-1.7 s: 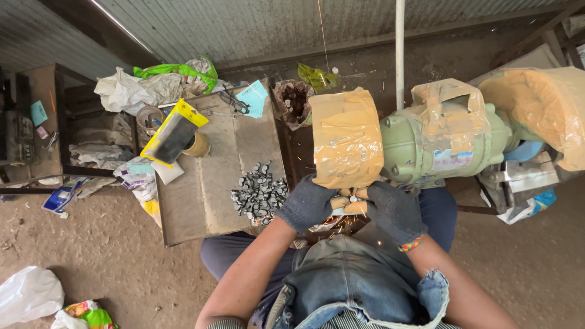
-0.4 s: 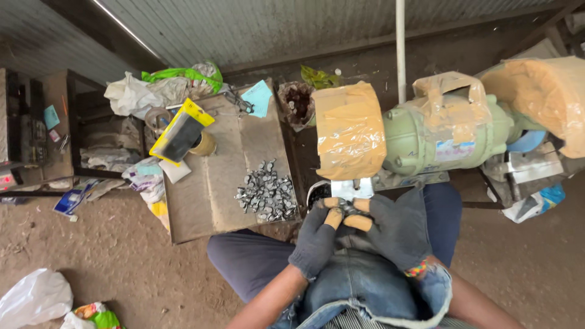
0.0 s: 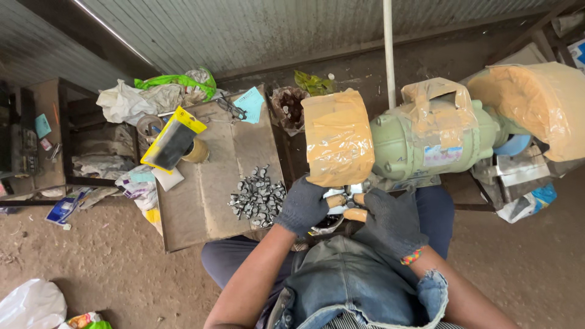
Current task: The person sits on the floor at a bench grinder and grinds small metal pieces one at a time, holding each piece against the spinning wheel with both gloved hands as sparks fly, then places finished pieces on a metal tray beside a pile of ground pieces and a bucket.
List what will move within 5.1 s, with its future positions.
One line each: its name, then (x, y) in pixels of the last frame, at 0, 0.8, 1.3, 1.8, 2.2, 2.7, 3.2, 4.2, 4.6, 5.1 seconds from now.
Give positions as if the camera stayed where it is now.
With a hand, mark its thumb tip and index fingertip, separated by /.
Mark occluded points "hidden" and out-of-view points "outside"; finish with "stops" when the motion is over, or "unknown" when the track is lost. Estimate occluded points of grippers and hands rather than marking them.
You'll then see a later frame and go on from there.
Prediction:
small metal piece: hidden hidden hidden (264, 221) (347, 210) (346, 196) (340, 230) hidden hidden hidden
small metal piece: hidden hidden hidden hidden hidden hidden hidden (351, 205) (352, 217) (350, 196)
left hand: (342, 199)/(339, 183) (335, 199)/(336, 189) (291, 228)/(283, 206) (265, 217)/(270, 203) (335, 213)/(330, 198) (338, 200)/(336, 188) (328, 240)/(330, 227) (346, 218)/(347, 209) (346, 224)/(343, 214) (344, 198)/(342, 187)
right hand: (349, 214)/(358, 201) (356, 202)/(351, 193) (345, 244)/(349, 231) (335, 242)/(337, 228) (348, 222)/(353, 207) (354, 204)/(354, 193) (349, 241)/(350, 229) (357, 211)/(357, 203) (357, 222)/(354, 218) (353, 207)/(355, 195)

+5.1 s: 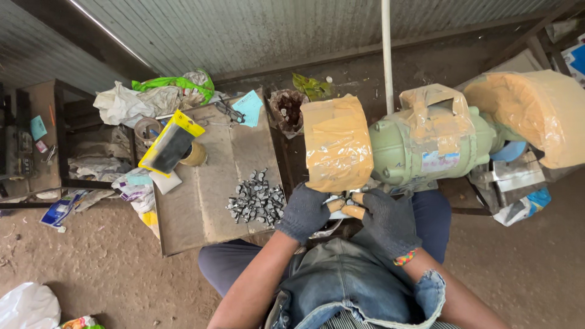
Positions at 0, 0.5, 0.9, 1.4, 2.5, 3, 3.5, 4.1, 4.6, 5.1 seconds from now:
small metal piece: hidden hidden hidden hidden (347, 214) (348, 201) (347, 238) hidden hidden hidden
left hand: (342, 202)/(340, 191) (333, 204)/(336, 192) (310, 231)/(316, 216) (271, 218)/(269, 205) (335, 220)/(331, 211) (334, 205)/(336, 195) (334, 244)/(336, 232) (272, 221)/(276, 205) (339, 211)/(329, 195) (330, 204)/(337, 193)
right hand: (351, 211)/(353, 199) (357, 204)/(359, 196) (346, 244)/(349, 232) (338, 243)/(344, 230) (347, 225)/(352, 208) (356, 206)/(353, 194) (353, 236)/(351, 225) (336, 243)/(340, 227) (348, 220)/(355, 205) (349, 207)/(350, 193)

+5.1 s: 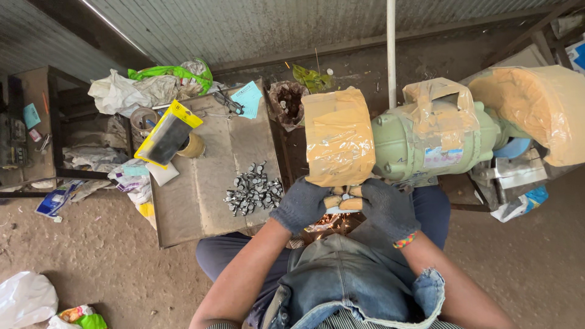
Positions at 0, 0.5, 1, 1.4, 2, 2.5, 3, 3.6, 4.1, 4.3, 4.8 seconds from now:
small metal piece: (346, 196) (337, 227) hidden hidden hidden hidden hidden hidden hidden hidden hidden
small metal piece: hidden hidden hidden hidden hidden (340, 212) (346, 196) hidden hidden hidden hidden
small metal piece: hidden hidden hidden hidden hidden hidden hidden hidden (298, 219) (334, 227) (346, 200)
left hand: (328, 198)/(336, 187) (315, 230)/(315, 214) (287, 220)/(284, 205) (282, 211)/(282, 196) (288, 212)/(292, 200) (326, 211)/(321, 197) (335, 198)/(337, 190) (298, 220)/(303, 205) (309, 226)/(306, 205) (332, 232)/(332, 208) (339, 204)/(331, 189)
right hand: (348, 202)/(349, 188) (338, 243)/(343, 229) (340, 234)/(346, 224) (335, 239)/(341, 225) (342, 241)/(346, 228) (341, 224)/(346, 205) (351, 204)/(351, 192) (336, 241)/(341, 227) (330, 252)/(330, 218) (342, 246)/(345, 229) (345, 215)/(354, 200)

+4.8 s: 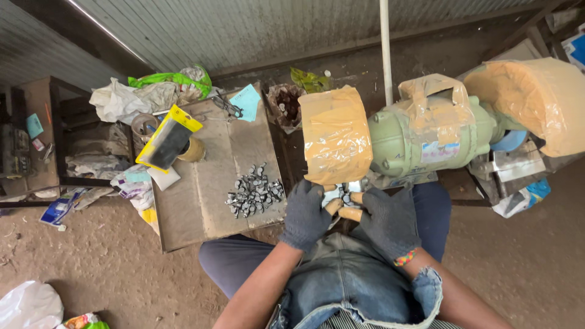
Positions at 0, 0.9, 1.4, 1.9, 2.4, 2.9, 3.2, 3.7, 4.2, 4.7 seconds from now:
small metal piece: (346, 198) (347, 215) hidden hidden hidden hidden hidden hidden hidden hidden
small metal piece: hidden hidden hidden hidden (287, 219) (350, 199) (348, 193) (343, 191) hidden hidden
left hand: (338, 203)/(331, 189) (335, 225)/(336, 209) (273, 206)/(275, 194) (274, 209)/(268, 198) (290, 221)/(289, 206) (341, 202)/(333, 186) (335, 194)/(337, 185) (336, 195)/(333, 184) (290, 215)/(289, 189) (323, 238)/(322, 227)
right hand: (345, 213)/(353, 198) (347, 225)/(354, 212) (336, 235)/(343, 224) (333, 236)/(334, 227) (332, 246)/(330, 221) (347, 210)/(354, 196) (351, 201)/(351, 188) (346, 198)/(346, 185) (337, 238)/(342, 225) (332, 254)/(329, 220)

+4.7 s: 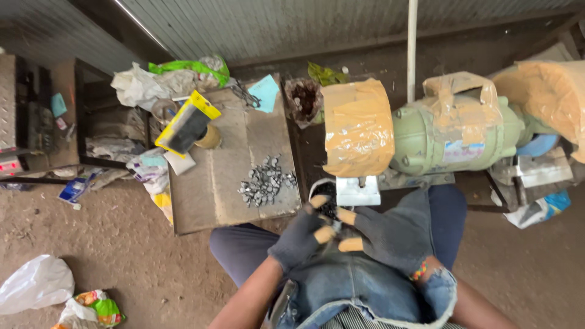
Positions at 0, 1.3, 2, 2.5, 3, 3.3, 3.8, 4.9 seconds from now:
small metal piece: (325, 218) (354, 225) hidden hidden hidden hidden hidden hidden
small metal piece: hidden hidden (297, 203) (362, 191) (361, 191) (360, 194) hidden hidden
left hand: (336, 231)/(335, 221) (342, 233)/(352, 224) (303, 202)/(299, 195) (355, 193)/(350, 178) (350, 196)/(349, 184) (346, 204)/(346, 195) (299, 181)/(303, 166) (351, 192)/(353, 182)
right hand: (344, 248)/(342, 214) (360, 229)/(364, 221) (351, 240)/(353, 220) (363, 204)/(373, 191) (375, 194)/(369, 183) (360, 206)/(361, 192) (349, 229)/(353, 217) (372, 195)/(365, 182)

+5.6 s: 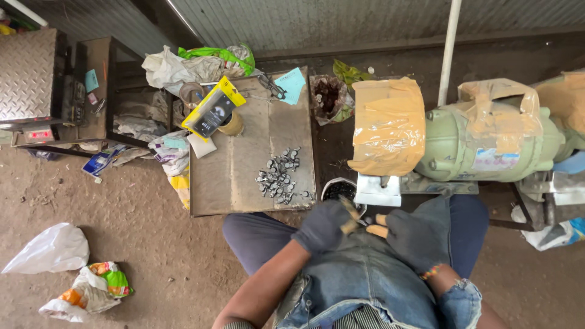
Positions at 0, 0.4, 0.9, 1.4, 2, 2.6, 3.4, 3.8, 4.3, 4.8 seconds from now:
small metal piece: hidden hidden hidden hidden hidden (367, 217) (380, 189) (377, 225) hidden hidden
small metal piece: hidden hidden hidden hidden hidden (307, 193) (307, 193) (307, 193) (322, 198) (387, 193)
left hand: (351, 222)/(360, 211) (300, 183)/(305, 170) (362, 195)/(358, 180) (373, 195)/(373, 183) (332, 208)/(339, 191) (365, 235)/(366, 212) (370, 190)/(372, 180) (362, 237)/(371, 221) (331, 195)/(328, 185) (372, 197)/(368, 179)
right hand: (371, 231)/(378, 220) (366, 229)/(372, 218) (379, 212)/(387, 198) (384, 196)/(387, 184) (366, 234)/(372, 222) (370, 223)/(363, 215) (389, 195)/(385, 185) (380, 228)/(384, 215) (363, 237)/(369, 219) (386, 206)/(392, 196)

